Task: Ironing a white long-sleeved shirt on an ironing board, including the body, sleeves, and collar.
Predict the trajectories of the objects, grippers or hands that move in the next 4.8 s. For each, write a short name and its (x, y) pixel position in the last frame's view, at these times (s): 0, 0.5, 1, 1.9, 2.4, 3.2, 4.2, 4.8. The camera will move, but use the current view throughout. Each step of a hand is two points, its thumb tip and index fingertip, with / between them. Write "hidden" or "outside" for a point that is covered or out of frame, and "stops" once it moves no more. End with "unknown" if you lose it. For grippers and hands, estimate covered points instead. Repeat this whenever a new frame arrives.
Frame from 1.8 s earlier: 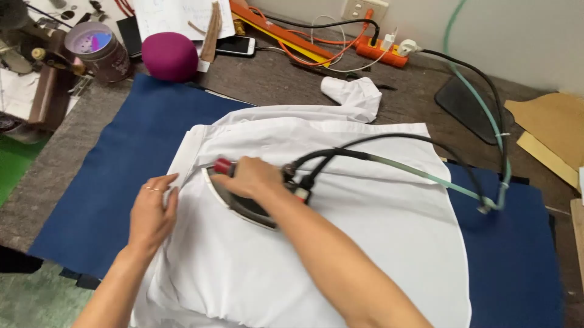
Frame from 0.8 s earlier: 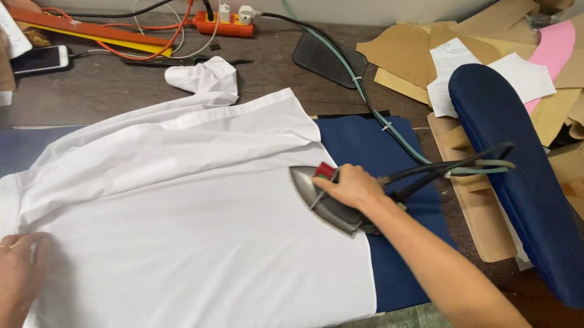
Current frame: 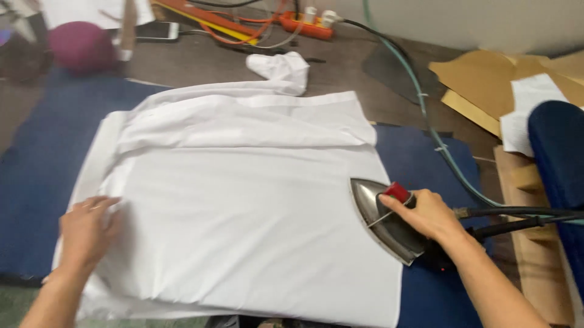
steam iron with red button: (403, 223) (230, 225) (200, 245) (450, 235) (448, 223) stops
white long-sleeved shirt: (237, 205) (245, 184) (247, 184) (238, 197) (235, 204) (226, 214) (256, 192) (264, 190)
left hand: (114, 217)/(118, 200) (104, 238)/(110, 222) (110, 236)/(119, 221) (110, 217)/(111, 207) (97, 227)/(77, 225) (75, 241)/(75, 229) (166, 173)/(163, 147) (175, 130)/(170, 126)
right hand: (381, 197)/(408, 219) (188, 206)/(225, 214) (156, 233)/(194, 233) (448, 188)/(457, 219) (404, 292)/(416, 296) (410, 294)/(414, 299) (370, 121)/(381, 116) (391, 108)/(394, 112)

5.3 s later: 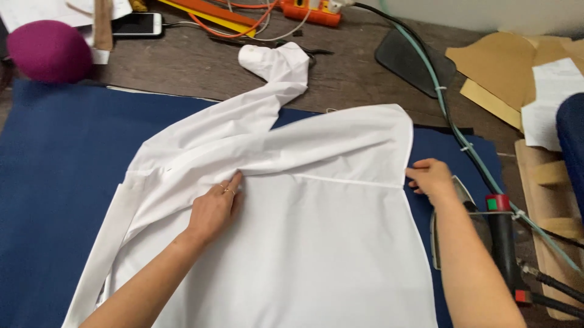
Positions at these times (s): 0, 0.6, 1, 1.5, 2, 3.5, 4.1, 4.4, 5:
steam iron with red button: (488, 241) (488, 241) (488, 241) (478, 245) (413, 220) (329, 202) (463, 239) (377, 247) (279, 225)
white long-sleeved shirt: (274, 219) (272, 215) (278, 222) (272, 225) (268, 228) (257, 233) (270, 227) (260, 226) (225, 234)
left hand: (236, 196)/(239, 173) (243, 199)/(252, 173) (285, 208)/(284, 176) (265, 206)/(258, 183) (254, 202)/(245, 179) (200, 204)/(198, 200) (173, 211)/(178, 195) (179, 211)/(181, 183) (174, 204)/(169, 195)
right hand: (405, 173)/(416, 167) (407, 179)/(413, 175) (373, 201)/(386, 181) (493, 208)/(479, 221) (400, 206)/(418, 216) (291, 189)/(324, 196) (463, 218)/(487, 252) (365, 219)/(393, 244) (254, 207)/(285, 222)

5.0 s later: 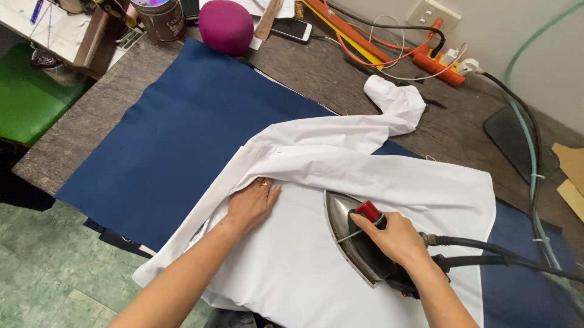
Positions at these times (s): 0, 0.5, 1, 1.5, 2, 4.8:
steam iron with red button: (374, 241) (325, 220) (298, 207) (387, 269) (423, 283) outside
white long-sleeved shirt: (310, 228) (296, 242) (362, 230) (354, 195) (379, 215) outside
left hand: (282, 185)/(272, 174) (274, 187)/(266, 197) (269, 121)/(274, 122) (458, 219)/(484, 231) (470, 226)/(475, 230) unknown
right hand: (356, 216)/(378, 241) (302, 193)/(327, 213) (260, 179)/(282, 183) (361, 229)/(366, 240) (400, 244)/(403, 263) outside

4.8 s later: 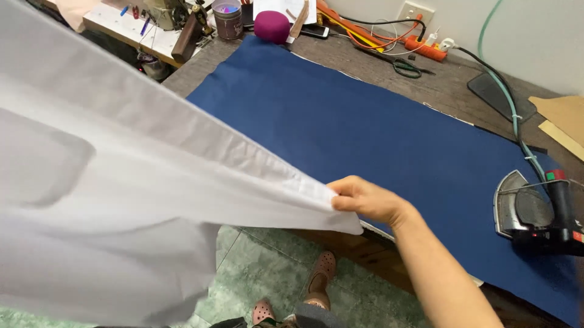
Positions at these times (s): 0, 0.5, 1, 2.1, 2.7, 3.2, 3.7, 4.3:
steam iron with red button: (534, 211) (534, 211) (534, 211) (534, 211) (534, 211) (534, 211) (534, 211) (543, 204)
white long-sleeved shirt: (119, 191) (251, 169) (315, 184) (357, 164) (347, 171) (346, 168) (346, 157) (338, 161)
right hand: (332, 204)/(329, 208) (496, 190)/(501, 200) (583, 228)/(574, 225) (471, 187)/(474, 190) (458, 223)/(462, 232) (456, 217)/(461, 229) (417, 164)/(429, 150) (563, 197)/(572, 215)

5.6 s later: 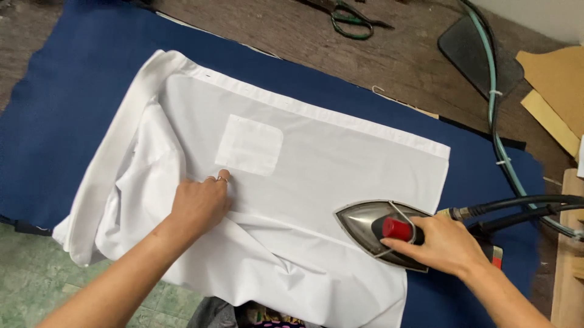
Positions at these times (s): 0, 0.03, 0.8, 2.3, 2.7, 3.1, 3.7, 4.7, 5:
steam iron with red button: (400, 235) (397, 232) (253, 183) (367, 194) (344, 215) (443, 240) (335, 176) (423, 169) (463, 187)
white long-sleeved shirt: (255, 196) (254, 195) (260, 212) (262, 197) (257, 197) (264, 197) (251, 196) (252, 189) (256, 192)
left hand: (222, 201)/(219, 182) (221, 202)/(218, 181) (206, 222)/(198, 223) (222, 111)/(225, 91) (223, 112)/(225, 92) (224, 113)/(223, 93) (211, 114)/(215, 95) (198, 104)/(199, 99) (196, 106)/(198, 95)
right hand: (384, 239)/(407, 243) (381, 238)/(404, 244) (200, 176)/(242, 182) (337, 187)/(372, 201) (317, 227)/(351, 227) (431, 230)/(454, 246) (310, 146)/(338, 174) (408, 143)/(430, 167) (453, 156)/(480, 181)

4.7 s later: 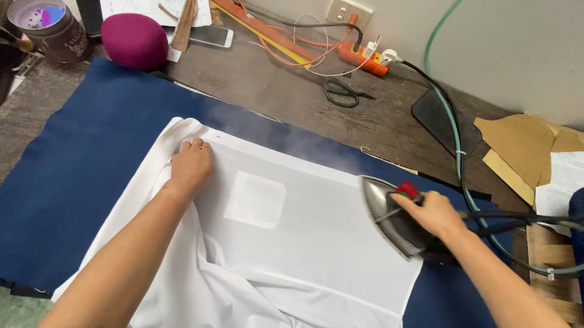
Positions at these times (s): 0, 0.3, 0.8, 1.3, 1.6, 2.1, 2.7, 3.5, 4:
steam iron with red button: (409, 219) (444, 234) (351, 214) (240, 168) (234, 168) (220, 169) (237, 188) (252, 213) (248, 217)
white long-sleeved shirt: (251, 237) (255, 241) (253, 240) (236, 234) (243, 237) (237, 236) (244, 242) (250, 247) (266, 257)
left hand: (204, 158)/(204, 152) (203, 160)/(204, 150) (229, 160)/(225, 143) (166, 171)/(148, 157) (175, 186)/(167, 165) (155, 176)/(163, 158) (172, 196)/(159, 156) (160, 204)/(177, 178) (153, 218)/(160, 209)
right hand: (395, 197)/(415, 217) (433, 208)/(458, 229) (338, 200)/(360, 212) (210, 140)/(246, 150) (204, 136)/(235, 147) (189, 143)/(222, 155) (198, 165)/(242, 171) (227, 201)/(258, 211) (213, 207)/(250, 216)

